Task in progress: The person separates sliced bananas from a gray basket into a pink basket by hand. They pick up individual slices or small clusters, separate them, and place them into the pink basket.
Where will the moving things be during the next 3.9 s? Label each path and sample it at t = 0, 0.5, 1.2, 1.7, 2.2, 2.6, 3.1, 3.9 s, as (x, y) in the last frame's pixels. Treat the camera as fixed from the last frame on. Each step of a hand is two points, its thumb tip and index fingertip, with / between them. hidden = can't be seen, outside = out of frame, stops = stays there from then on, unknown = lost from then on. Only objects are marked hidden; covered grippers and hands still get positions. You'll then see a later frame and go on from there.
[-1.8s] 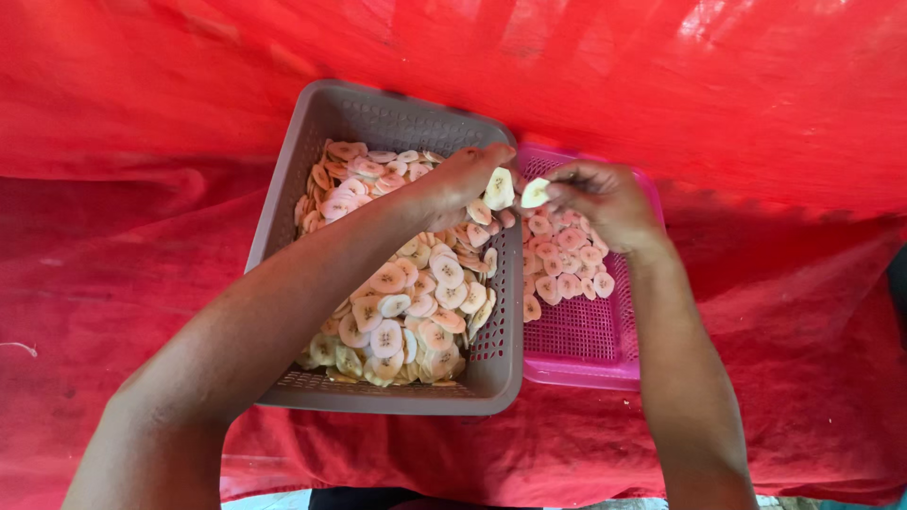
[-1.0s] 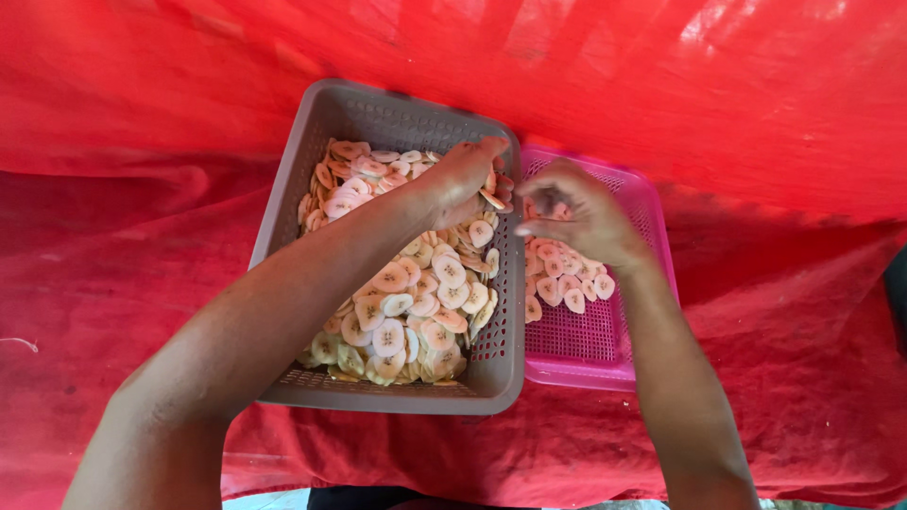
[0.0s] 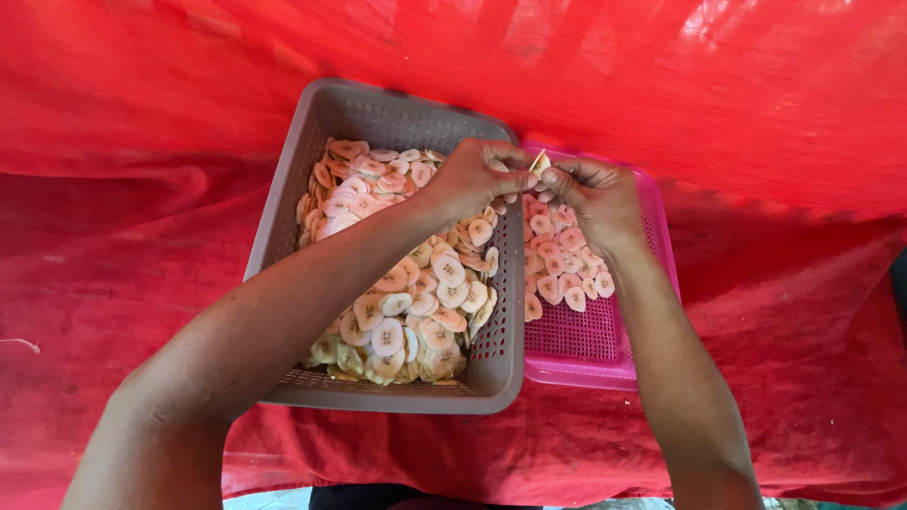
small handful of banana slices: hidden hidden hidden (493, 180) (503, 188) (516, 186) stops
banana slice: (540, 164) (554, 241) (548, 309) stops
banana slice: hidden (532, 171) (541, 178) (565, 253) hidden hidden hidden hidden
left hand: (534, 176)/(534, 173) (522, 169)/(523, 172) (531, 177)/(528, 185) (506, 178)/(502, 169) (513, 126)/(518, 177) (532, 124)/(521, 183) (517, 183)/(534, 170) (516, 177)/(529, 177)
right hand: (548, 175)/(544, 168) (569, 235)/(563, 232) (567, 174)/(553, 164) (573, 245)/(561, 242) (553, 214)/(549, 205) (520, 198)/(529, 184) (565, 173)/(558, 168) (600, 275)/(582, 274)

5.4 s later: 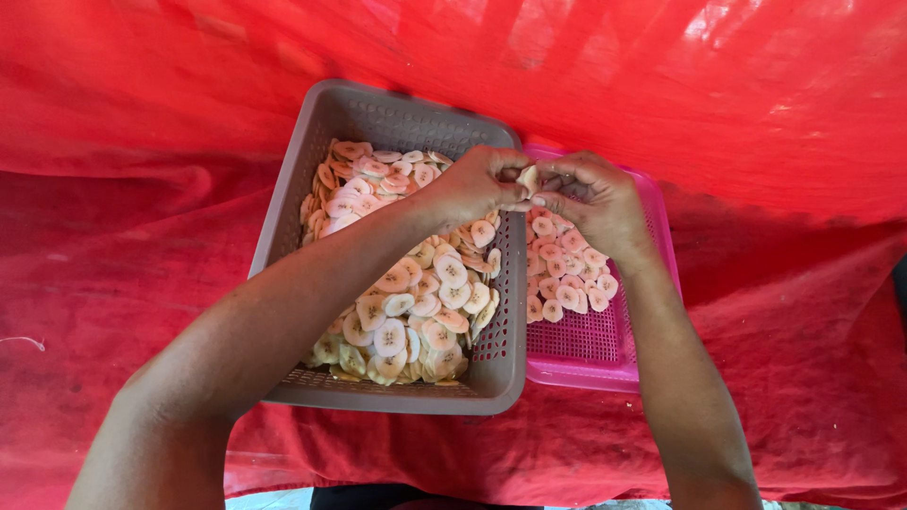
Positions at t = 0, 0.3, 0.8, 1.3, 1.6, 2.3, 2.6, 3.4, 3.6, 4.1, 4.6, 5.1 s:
banana slice: hidden (535, 171) (572, 294) (575, 302) stops
banana slice: hidden hidden hidden hidden hidden hidden hidden (559, 189) (571, 217) hidden hidden hidden
banana slice: hidden hidden hidden hidden hidden hidden hidden hidden hidden hidden (556, 188) (562, 209)
left hand: (529, 192)/(543, 185) (528, 176)/(535, 175) (522, 171)/(529, 178) (514, 158)/(532, 182) (524, 179)/(530, 178) (523, 193)/(535, 174) (523, 183)/(533, 182) (524, 190)/(530, 187) (525, 188)/(529, 188) (530, 188)/(528, 188) (509, 164)/(507, 162) (451, 195)/(415, 161)
right hand: (540, 200)/(541, 167) (542, 187)/(540, 169) (578, 288)/(573, 285) (537, 215)/(542, 175) (544, 198)/(536, 181) (575, 189)/(575, 186) (587, 216)/(568, 197) (563, 189)/(569, 183) (572, 221)/(584, 214) (570, 184)/(567, 169) (564, 191)/(573, 187) (569, 199)/(562, 194)

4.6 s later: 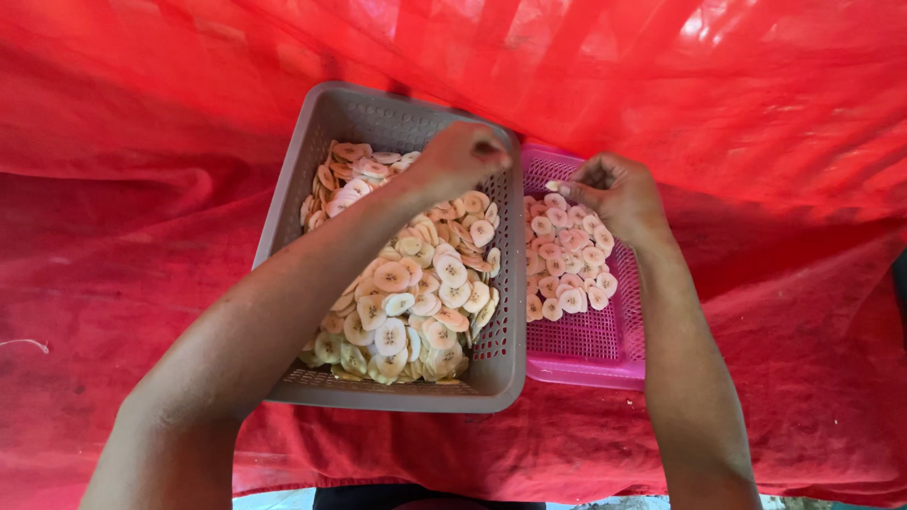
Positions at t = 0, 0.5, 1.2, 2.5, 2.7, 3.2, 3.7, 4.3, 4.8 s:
banana slice: (556, 186) (563, 206) (552, 206) hidden hidden hidden hidden hidden hidden
banana slice: hidden hidden hidden hidden hidden (534, 199) (597, 229) hidden hidden
left hand: (509, 161)/(507, 159) (451, 193)/(414, 159) (405, 177)/(395, 152) (521, 176)/(523, 197) (528, 184)/(531, 204) (523, 172)/(523, 194) stops
right hand: (564, 188)/(573, 184) (569, 196)/(562, 192) (557, 207)/(550, 201) (539, 201)/(539, 173) (532, 210)/(530, 178) (537, 207)/(540, 189) (602, 221)/(600, 214) (523, 216)/(525, 179) (540, 193)/(544, 170)

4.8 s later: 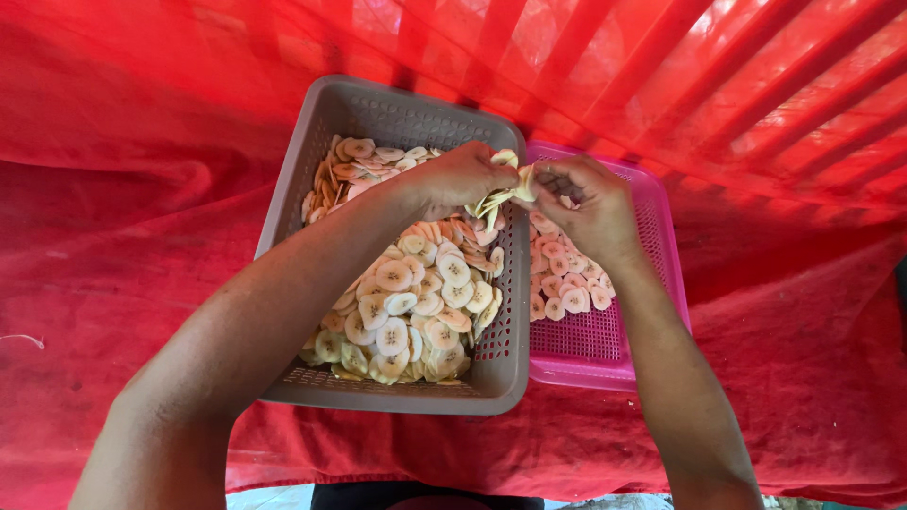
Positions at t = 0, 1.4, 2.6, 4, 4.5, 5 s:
banana slice: hidden hidden (526, 190) (576, 205) hidden hidden
banana slice: hidden hidden hidden (520, 181) (525, 189) (562, 223)
right hand: (536, 191)/(539, 168) (528, 217)/(530, 181) (524, 217)/(529, 178) (588, 199)/(587, 201) (550, 191)/(545, 166) (578, 221)/(574, 214)

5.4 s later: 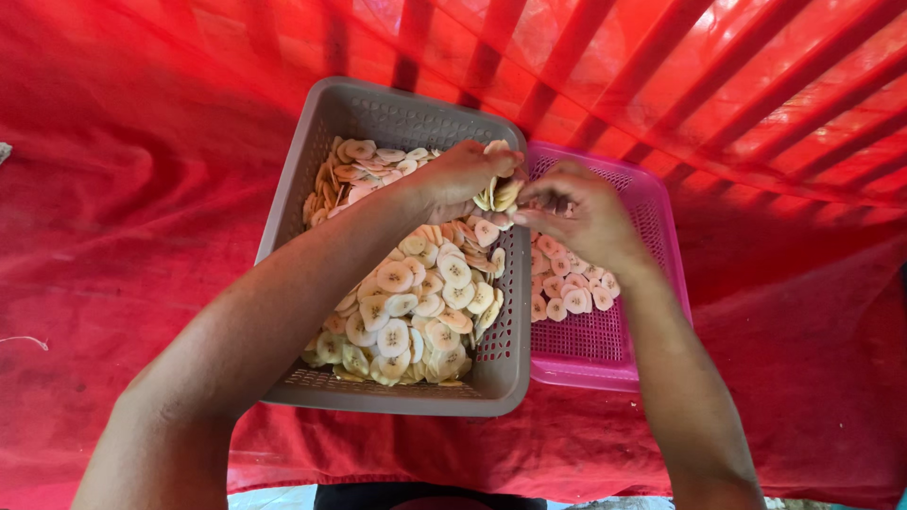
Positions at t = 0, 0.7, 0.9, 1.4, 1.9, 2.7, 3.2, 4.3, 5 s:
large handful of banana slices: (495, 188) (496, 187) (497, 187) (498, 178) (499, 179) (506, 171) (513, 176) (503, 189) (502, 184)
banana slice: hidden hidden (513, 217) (511, 210) (548, 161) (560, 188) hidden hidden hidden
left hand: (517, 156)/(522, 181) (512, 166)/(516, 182) (513, 163)/(519, 180) (509, 157)/(515, 167) (521, 151)/(525, 171) (527, 162)/(523, 173) (529, 168)/(523, 181) (518, 165)/(528, 182) (520, 184)/(527, 182)
right hand: (522, 222)/(527, 200) (515, 211)/(513, 202) (527, 207)/(521, 203) (528, 205)/(525, 191) (558, 168)/(564, 160) (568, 183)/(565, 182) (577, 216)/(568, 209) (563, 195)/(559, 177) (542, 198)/(537, 177)

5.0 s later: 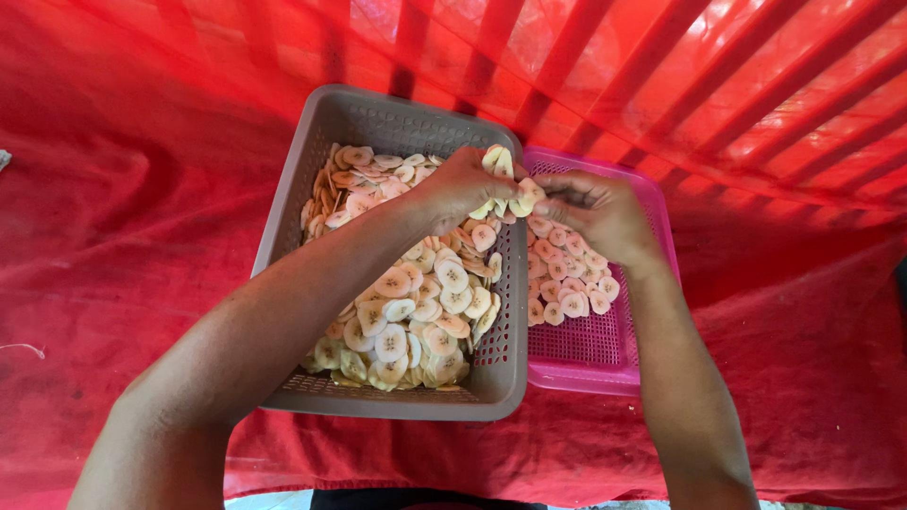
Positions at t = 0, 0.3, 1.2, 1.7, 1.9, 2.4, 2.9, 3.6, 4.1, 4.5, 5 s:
banana slice: hidden hidden (533, 193) (554, 178) (568, 224) hidden hidden hidden hidden hidden hidden
banana slice: hidden hidden hidden (529, 193) (530, 190) (533, 190) (556, 224) hidden hidden hidden hidden
banana slice: hidden hidden hidden hidden hidden hidden (518, 204) (524, 209) (526, 212) (558, 234) hidden
left hand: (521, 187)/(528, 185) (520, 189)/(525, 182) (518, 186)/(523, 185) (519, 196)/(524, 183) (519, 196)/(523, 186) (521, 196)/(523, 191) (513, 193)/(518, 186) (519, 196)/(523, 189) (519, 198)/(521, 190) (523, 177)/(521, 195) (517, 157)/(521, 194)
right hand: (543, 201)/(537, 180) (546, 195)/(538, 183) (548, 214)/(545, 185) (572, 183)/(563, 174) (580, 216)/(571, 211) (546, 214)/(542, 174) (573, 219)/(566, 214) (568, 261)/(585, 252) (575, 226)/(556, 217) (564, 224)/(556, 222) (515, 212)/(515, 205)

